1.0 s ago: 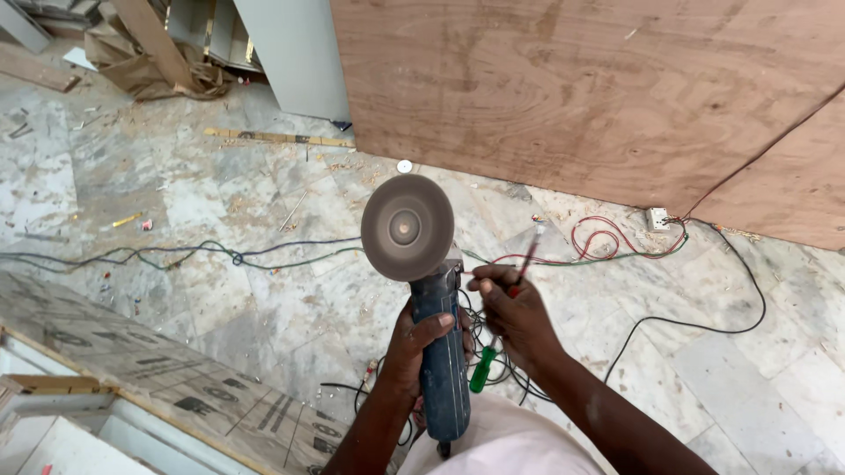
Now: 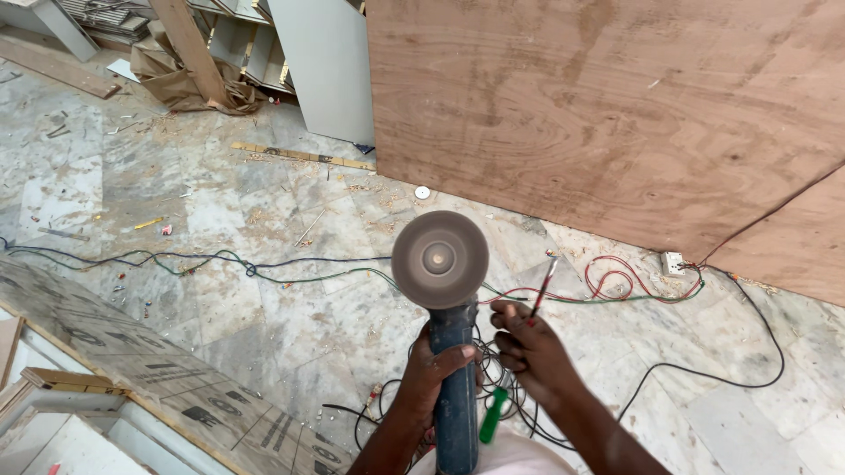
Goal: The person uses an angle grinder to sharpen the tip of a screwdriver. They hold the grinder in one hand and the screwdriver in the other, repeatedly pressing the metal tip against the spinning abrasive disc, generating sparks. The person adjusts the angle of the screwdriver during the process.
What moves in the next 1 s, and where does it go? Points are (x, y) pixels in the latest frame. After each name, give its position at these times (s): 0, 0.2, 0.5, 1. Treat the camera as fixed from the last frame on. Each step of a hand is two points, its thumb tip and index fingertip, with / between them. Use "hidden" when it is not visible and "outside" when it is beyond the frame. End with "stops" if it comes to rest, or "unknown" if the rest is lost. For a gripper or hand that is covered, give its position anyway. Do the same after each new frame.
blue angle grinder: (448, 330) (420, 327) (404, 329) (399, 355)
green-handled screwdriver: (519, 354) (548, 361) (533, 348) (541, 277)
left hand: (471, 348)/(461, 319) (447, 346)/(431, 318) (435, 341)/(414, 319) (435, 364)/(406, 354)
right hand: (513, 306)/(495, 308) (540, 302)/(519, 306) (537, 330)/(508, 345) (548, 285)/(531, 277)

